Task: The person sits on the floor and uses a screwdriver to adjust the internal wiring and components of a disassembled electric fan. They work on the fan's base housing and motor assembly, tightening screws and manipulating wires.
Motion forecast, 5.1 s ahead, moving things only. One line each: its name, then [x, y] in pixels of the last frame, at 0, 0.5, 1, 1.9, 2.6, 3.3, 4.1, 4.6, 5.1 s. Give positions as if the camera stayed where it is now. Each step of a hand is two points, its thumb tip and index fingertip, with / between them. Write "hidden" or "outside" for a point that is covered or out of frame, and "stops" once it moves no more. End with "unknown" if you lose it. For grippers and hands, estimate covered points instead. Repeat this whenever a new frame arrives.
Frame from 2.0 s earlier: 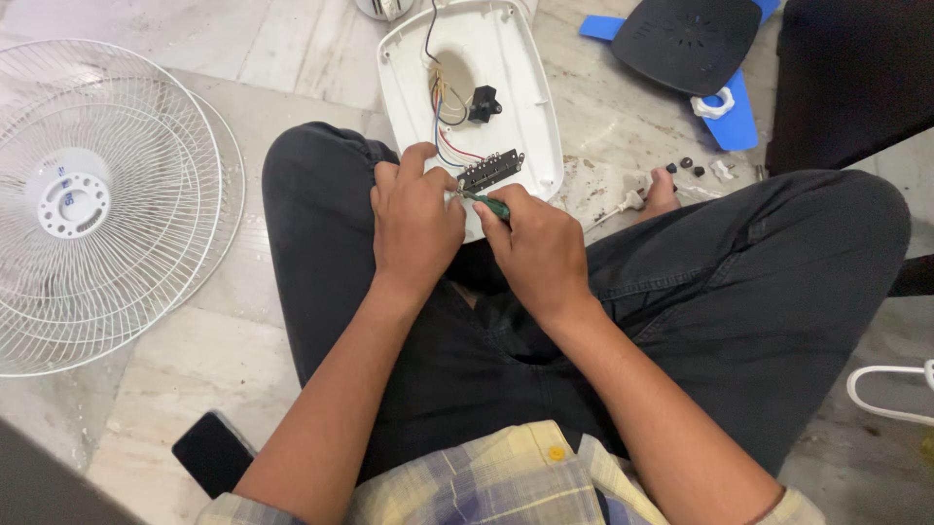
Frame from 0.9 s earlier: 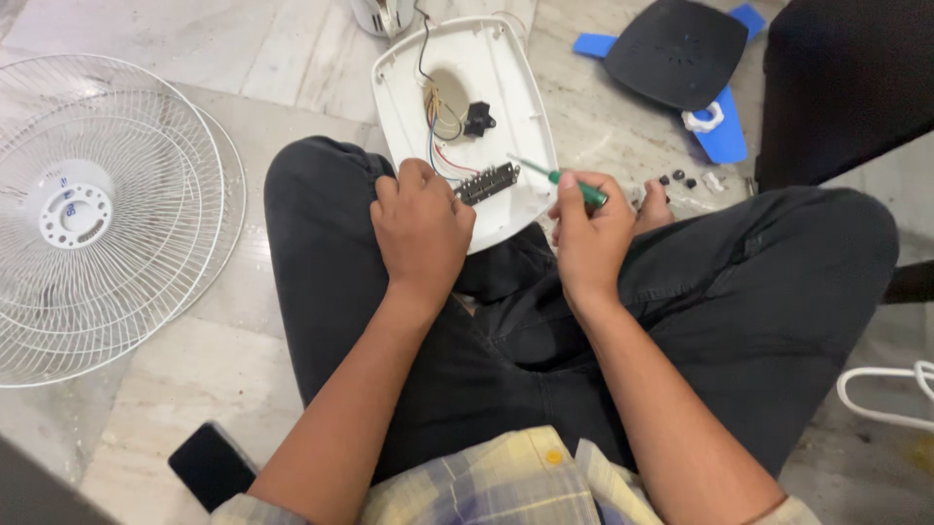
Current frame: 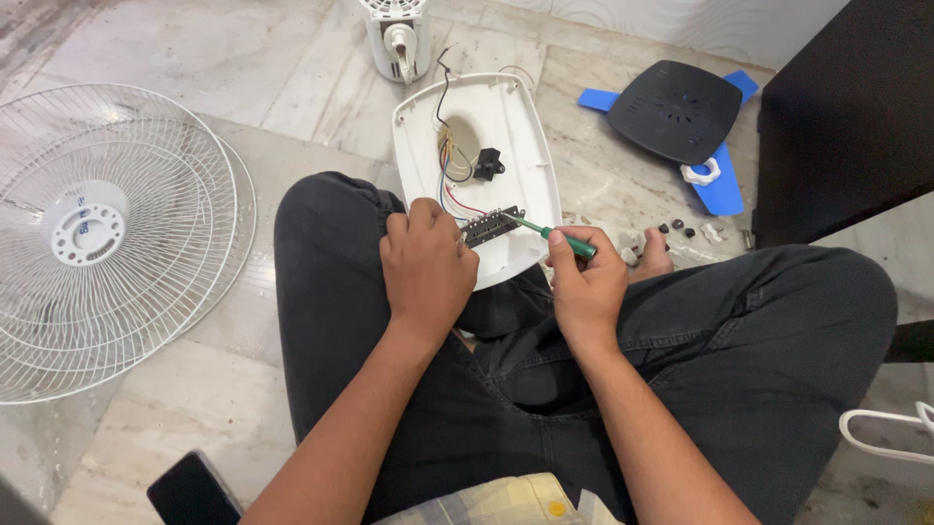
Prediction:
green-handled screwdriver: [556, 236] [553, 238] [556, 232] [573, 227] [575, 226] [576, 224] [577, 247] [572, 250] [568, 255]
white fan base housing with wiring: [476, 175] [477, 177] [475, 179] [480, 184] [477, 207] [465, 219] [484, 192] [460, 214] [459, 220]
left hand: [457, 247]/[454, 237] [458, 250]/[455, 235] [457, 250]/[450, 218] [471, 246]/[454, 217] [449, 113]/[466, 74] [516, 196]/[532, 165] [374, 4]/outside [491, 200]/[500, 182] [443, 201]/[452, 188]
right hand: [555, 235]/[556, 235] [549, 239]/[553, 231] [556, 241]/[553, 219] [540, 250]/[565, 214] [545, 254]/[568, 216] [548, 246]/[569, 212] [553, 250]/[565, 232] [550, 250]/[560, 237] [547, 258]/[555, 243]

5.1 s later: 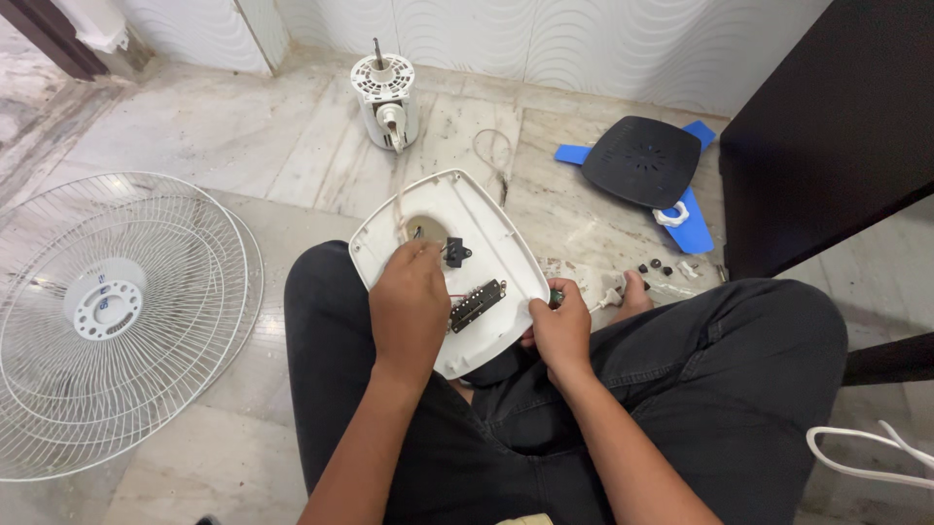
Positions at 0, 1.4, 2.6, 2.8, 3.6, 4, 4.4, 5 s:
green-handled screwdriver: [555, 298] [551, 293] [540, 288] [518, 291] [514, 293] [520, 292] stops
left hand: [431, 258]/[439, 246] [468, 286]/[483, 283] [465, 284]/[468, 278] stops
right hand: [534, 301]/[541, 287] [537, 300]/[535, 279] [542, 292]/[545, 279] [522, 295]/[526, 284] [515, 296]/[518, 284] [522, 294]/[523, 284] stops

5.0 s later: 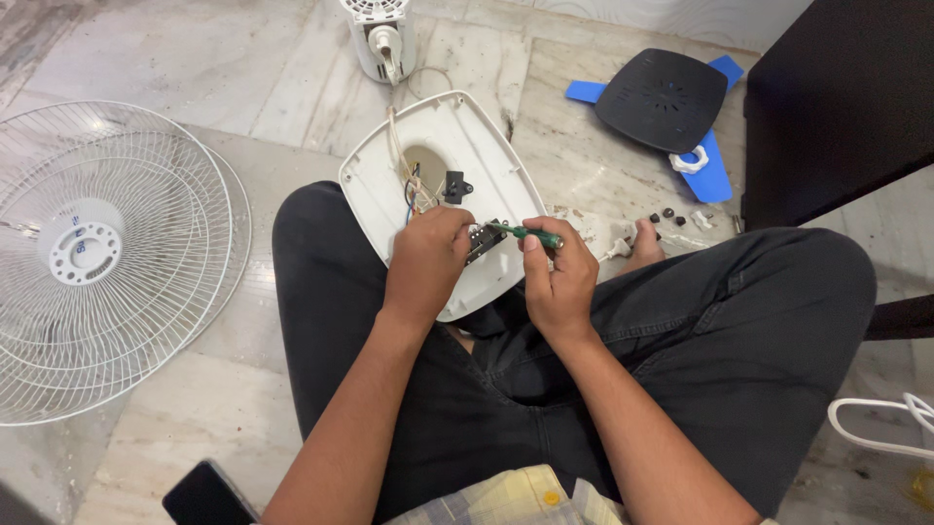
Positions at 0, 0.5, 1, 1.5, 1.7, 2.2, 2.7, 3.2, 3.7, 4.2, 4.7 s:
right hand: [530, 236]/[529, 223] [528, 236]/[528, 223] [525, 237]/[524, 226] [522, 239]/[522, 227] [526, 238]/[525, 226] [527, 236]/[525, 226] [522, 237]/[520, 228] [517, 239]/[518, 229] [519, 238]/[518, 228] [522, 238]/[519, 230] [546, 210]/[528, 219]

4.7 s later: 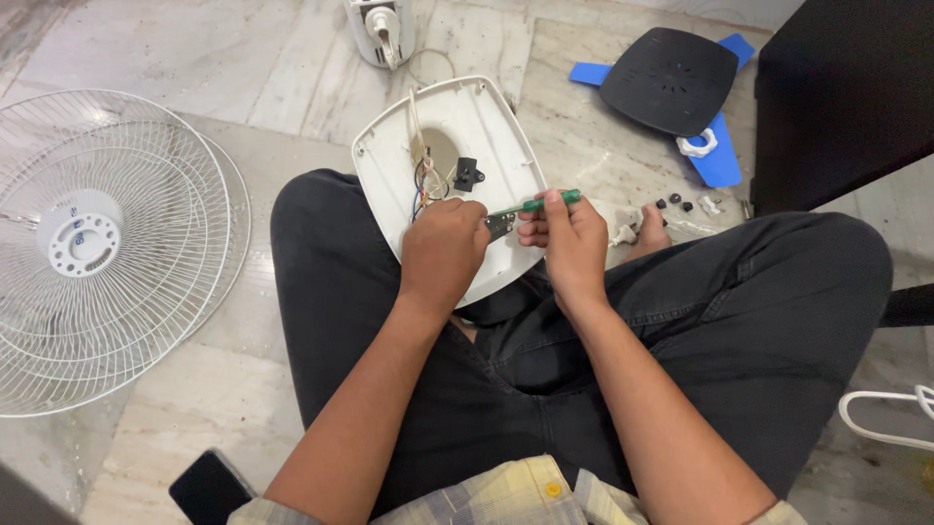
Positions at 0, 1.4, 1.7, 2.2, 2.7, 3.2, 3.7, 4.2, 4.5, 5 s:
green-handled screwdriver: [536, 204] [546, 187] stops
left hand: [482, 221]/[481, 221] [480, 235]/[484, 223] [474, 226]/[484, 217] [476, 222]/[488, 214] [480, 217]/[480, 218] [480, 219]/[483, 216] [477, 216]/[485, 212] [477, 218]/[486, 213] [481, 222]/[484, 219] [473, 216]/[485, 199]
right hand: [554, 192]/[536, 202] [566, 163]/[551, 191] [565, 168]/[551, 191] stops

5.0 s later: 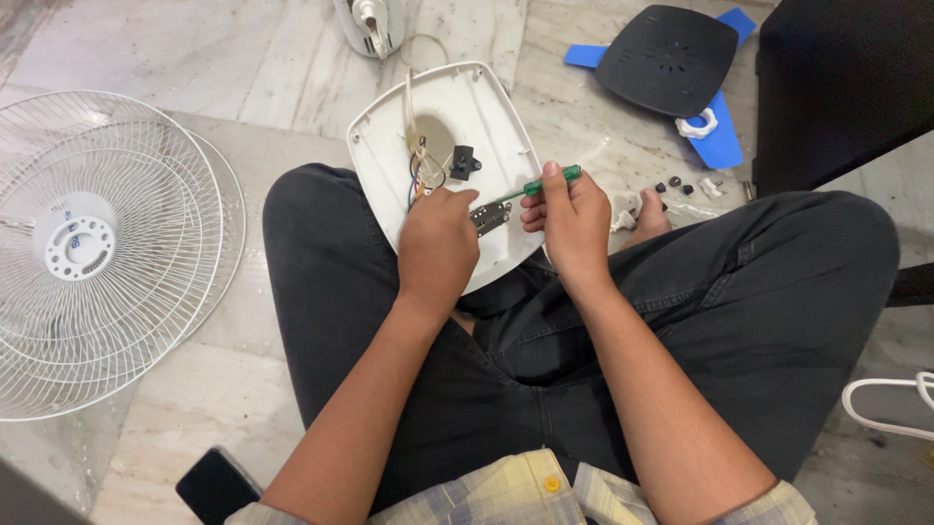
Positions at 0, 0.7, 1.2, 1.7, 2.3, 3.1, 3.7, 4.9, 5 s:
green-handled screwdriver: [534, 185] [537, 183] [532, 188] [520, 209] [497, 218] [488, 214] [492, 217] [474, 210] [474, 209]
left hand: [464, 214]/[475, 196] [456, 194]/[461, 185] [469, 207]/[462, 209] [465, 197]/[462, 204] [454, 197]/[451, 211] stops
right hand: [553, 164]/[537, 186] [557, 165]/[544, 176] [522, 190]/[531, 181] [511, 209]/[523, 202] [487, 218]/[498, 211] [476, 215]/[492, 212] [479, 215]/[495, 212] [467, 216]/[480, 211] [466, 214]/[481, 209]

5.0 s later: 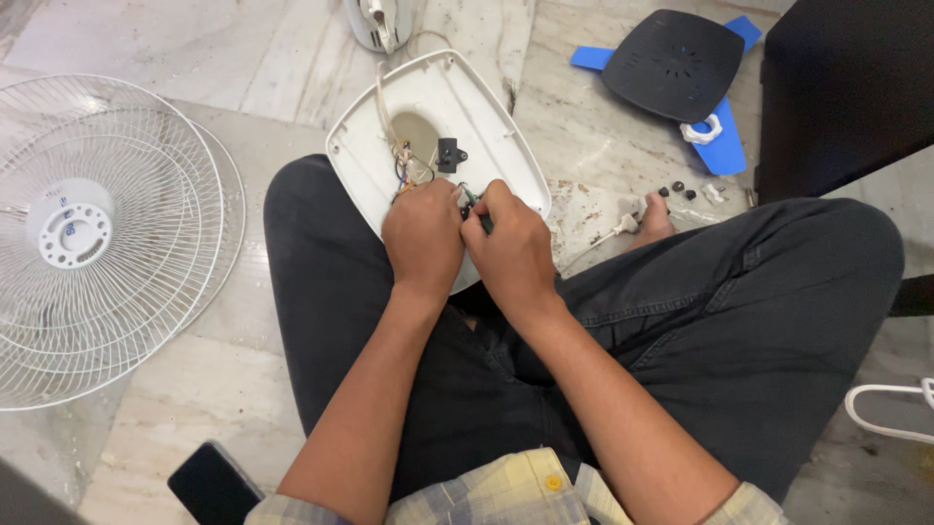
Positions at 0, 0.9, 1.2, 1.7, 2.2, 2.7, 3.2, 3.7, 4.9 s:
green-handled screwdriver: [479, 209] [522, 195] [526, 202] [512, 218] [500, 224] [493, 221] [491, 226] [488, 222] [482, 220]
right hand: [470, 213]/[486, 208] [513, 196]/[526, 194] [520, 202]/[525, 194] [505, 216]/[511, 209] [493, 226]/[493, 217] [485, 224]/[488, 216] [482, 227]/[482, 217] [484, 227]/[481, 217] [472, 222]/[470, 198]

